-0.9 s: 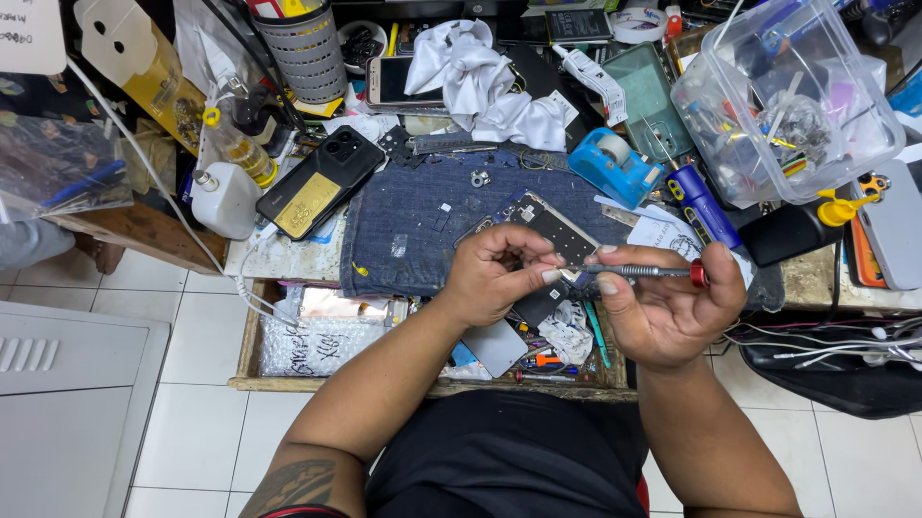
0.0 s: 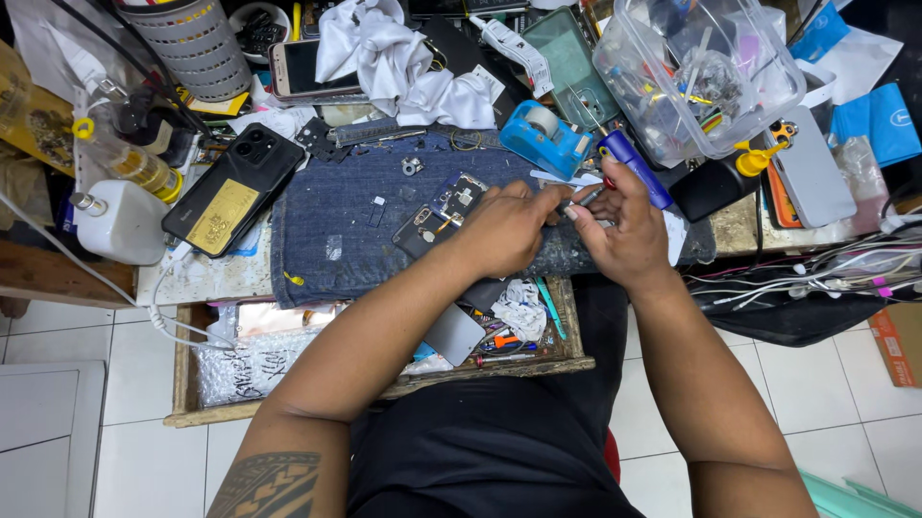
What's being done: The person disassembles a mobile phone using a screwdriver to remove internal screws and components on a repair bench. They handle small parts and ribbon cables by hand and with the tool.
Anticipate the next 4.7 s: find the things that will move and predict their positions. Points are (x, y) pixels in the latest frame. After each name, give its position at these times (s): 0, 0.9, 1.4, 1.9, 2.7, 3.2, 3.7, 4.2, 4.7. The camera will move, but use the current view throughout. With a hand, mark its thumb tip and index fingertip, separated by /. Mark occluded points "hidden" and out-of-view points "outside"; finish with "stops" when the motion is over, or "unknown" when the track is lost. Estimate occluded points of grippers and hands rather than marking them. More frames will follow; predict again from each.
silver screwdriver with red cap: (588, 197) (574, 196) (605, 191) (598, 195) (599, 195) (579, 200) (569, 207) (573, 183) hidden
left hand: (534, 233)/(567, 193) (535, 224)/(555, 199) (536, 222)/(557, 200) (535, 223)/(556, 203) (537, 226)/(557, 202) (539, 227)/(552, 203) (542, 223)/(546, 202) (560, 219)/(559, 185) (562, 220)/(571, 207)
right hand: (572, 213)/(609, 161) (561, 211)/(596, 158) (580, 206)/(632, 156) (577, 207)/(628, 158) (577, 210)/(630, 160) (570, 214)/(599, 166) (557, 220)/(563, 180) (560, 199)/(576, 157) (553, 206)/(551, 177)

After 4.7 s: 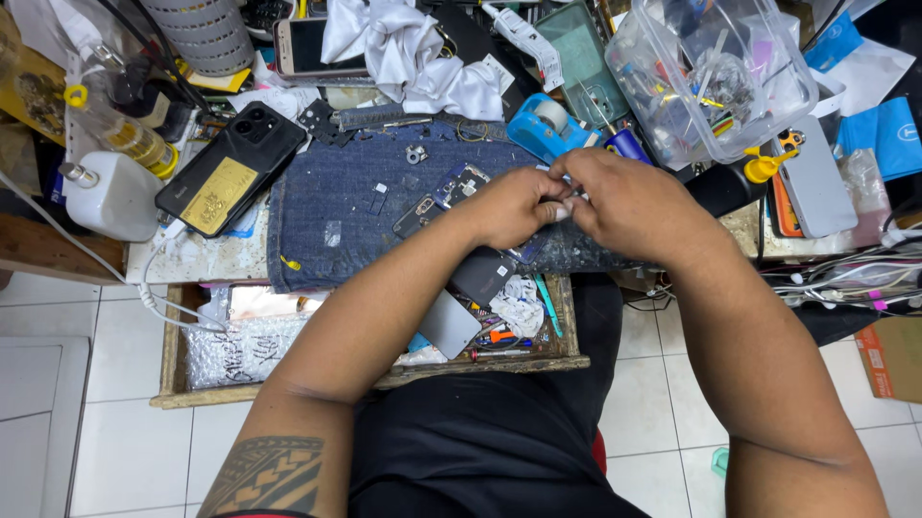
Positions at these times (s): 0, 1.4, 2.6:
clear plastic container of tools: (709, 78) (709, 78) (759, 25)
left hand: (571, 215)/(580, 203) (559, 215)/(549, 181) (417, 262)/(414, 244)
right hand: (565, 200)/(564, 170) (593, 176)/(603, 161) (832, 54)/(825, 33)

